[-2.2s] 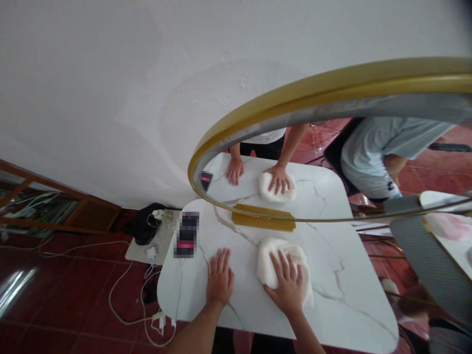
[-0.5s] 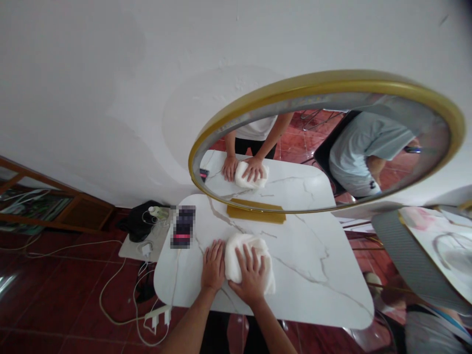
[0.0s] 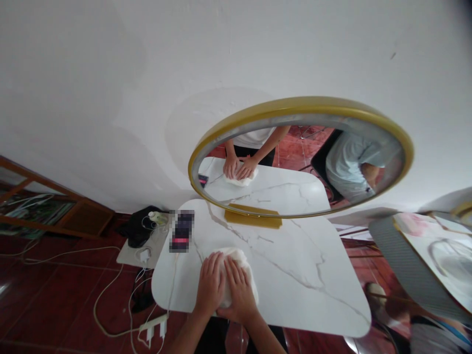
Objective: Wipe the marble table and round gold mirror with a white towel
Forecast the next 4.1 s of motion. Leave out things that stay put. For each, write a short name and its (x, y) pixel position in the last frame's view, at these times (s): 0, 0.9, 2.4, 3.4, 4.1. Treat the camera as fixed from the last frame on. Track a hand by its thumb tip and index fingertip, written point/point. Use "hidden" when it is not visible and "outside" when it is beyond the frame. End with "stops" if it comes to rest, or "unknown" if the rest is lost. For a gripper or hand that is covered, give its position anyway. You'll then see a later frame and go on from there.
white towel: (233, 279) (220, 241) (215, 231) (240, 266) (239, 272)
left hand: (220, 271)/(223, 254) (210, 241)/(214, 227) (205, 227)/(206, 212) (237, 274)/(222, 246) (215, 256)/(222, 249)
right hand: (220, 303)/(227, 264) (215, 253)/(220, 230) (210, 246)/(216, 225) (250, 265)/(246, 254) (283, 288)/(268, 265)

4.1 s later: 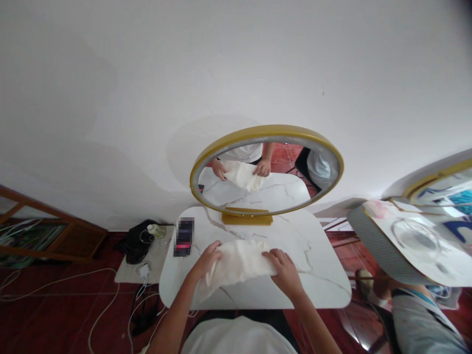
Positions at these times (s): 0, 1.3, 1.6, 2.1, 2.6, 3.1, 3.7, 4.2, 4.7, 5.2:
white towel: (239, 265) (241, 252) (243, 271) (244, 260) (239, 259) (220, 252) (237, 264) (227, 276) (230, 279) (267, 282)
left hand: (217, 254)/(222, 247) (231, 260)/(231, 239) (226, 283)/(228, 262) (230, 271)/(231, 251) (224, 256)/(228, 243) (213, 229)/(217, 219) (219, 253)/(222, 239) (206, 287)/(206, 268) (212, 288)/(214, 269) (251, 296)/(250, 272)
right hand: (276, 272)/(262, 255) (248, 264)/(248, 243) (253, 286)/(253, 265) (256, 272)/(253, 255) (246, 274)/(247, 254) (211, 290)/(217, 258) (249, 286)/(247, 275) (235, 295)/(236, 272) (235, 295)/(235, 267) (275, 301)/(274, 273)

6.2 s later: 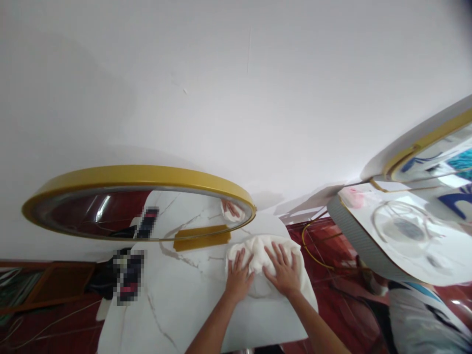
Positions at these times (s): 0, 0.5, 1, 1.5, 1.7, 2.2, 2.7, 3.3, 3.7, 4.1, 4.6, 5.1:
white towel: (264, 265) (265, 236) (266, 235) (272, 274) (272, 287) (234, 312) (199, 319) (200, 279) (198, 322) (181, 306) (167, 290) (185, 298)
right hand: (267, 266)/(267, 248) (263, 236)/(263, 222) (265, 238)/(264, 223) (279, 284)/(279, 263) (284, 302)/(282, 282) (245, 326)/(241, 303) (212, 331)/(206, 303) (210, 285)/(209, 264) (212, 337)/(209, 308) (189, 332)/(187, 302) (157, 333)/(163, 292) (195, 314)/(194, 298)

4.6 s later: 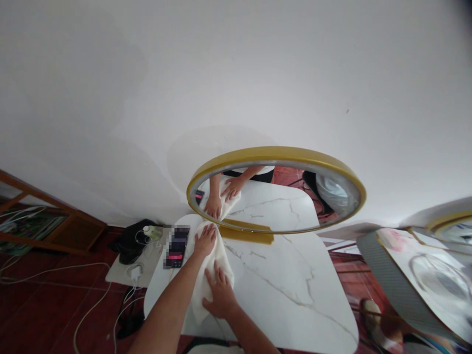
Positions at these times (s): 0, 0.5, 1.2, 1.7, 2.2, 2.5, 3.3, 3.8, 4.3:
white towel: (212, 269) (230, 282) (244, 270) (243, 305) (245, 309) (245, 308) (228, 310) (249, 309) (255, 293)
left hand: (215, 235)/(217, 229) (212, 259)/(218, 249) (219, 272)/(228, 259) (210, 308)/(220, 293) (237, 314)/(244, 294) (238, 313)/(241, 289) (216, 308)/(209, 284) (232, 313)/(226, 277) (223, 283)/(227, 282)
right hand: (202, 306)/(207, 270) (240, 300)/(237, 284) (257, 276)/(254, 261) (261, 320)/(259, 297) (241, 322)/(240, 292) (241, 324)/(241, 292) (235, 347)/(232, 299) (263, 345)/(262, 303) (284, 285)/(282, 278)

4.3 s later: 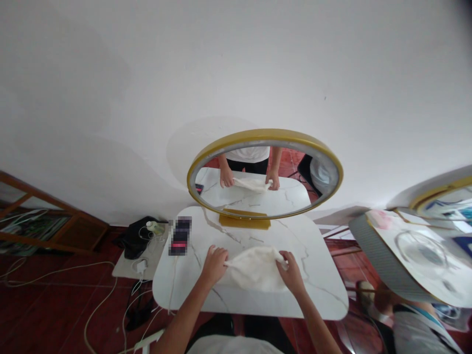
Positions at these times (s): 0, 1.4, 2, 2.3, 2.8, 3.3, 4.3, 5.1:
white towel: (254, 269) (244, 262) (245, 257) (245, 258) (241, 257) (244, 257) (244, 267) (243, 271)
left hand: (225, 262)/(228, 262) (216, 264)/(216, 266) (218, 276)/(221, 259) (217, 280)/(220, 270) (205, 253)/(203, 252) (217, 288)/(231, 270) (224, 272)/(226, 258) (232, 261)/(215, 250)
right hand: (280, 261)/(278, 255) (282, 275)/(282, 274) (284, 261)/(283, 260) (287, 260)/(285, 258) (287, 251)/(285, 247) (273, 286)/(264, 265) (257, 271)/(256, 251) (260, 257)/(270, 245)

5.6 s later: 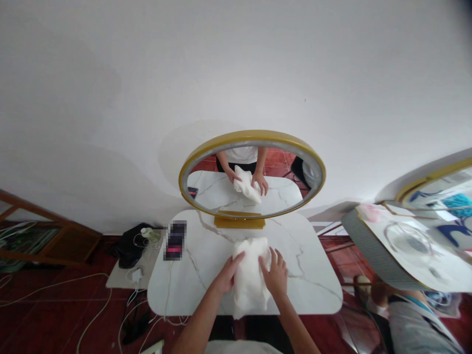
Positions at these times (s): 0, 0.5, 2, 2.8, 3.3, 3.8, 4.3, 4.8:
white towel: (250, 274) (242, 271) (239, 251) (211, 252) (208, 239) (218, 255) (232, 274) (217, 275)
left hand: (244, 253)/(249, 255) (226, 263)/(221, 252) (232, 255)/(232, 237) (204, 246)/(204, 231) (201, 232)/(204, 218) (205, 251)/(206, 235) (220, 285)/(223, 265) (206, 277)/(209, 260)
right hand: (263, 259)/(272, 247) (244, 276)/(243, 258) (238, 260)/(239, 237) (206, 288)/(215, 251) (203, 272)/(211, 237) (218, 276)/(220, 249) (239, 287)/(238, 261) (212, 298)/(217, 260)

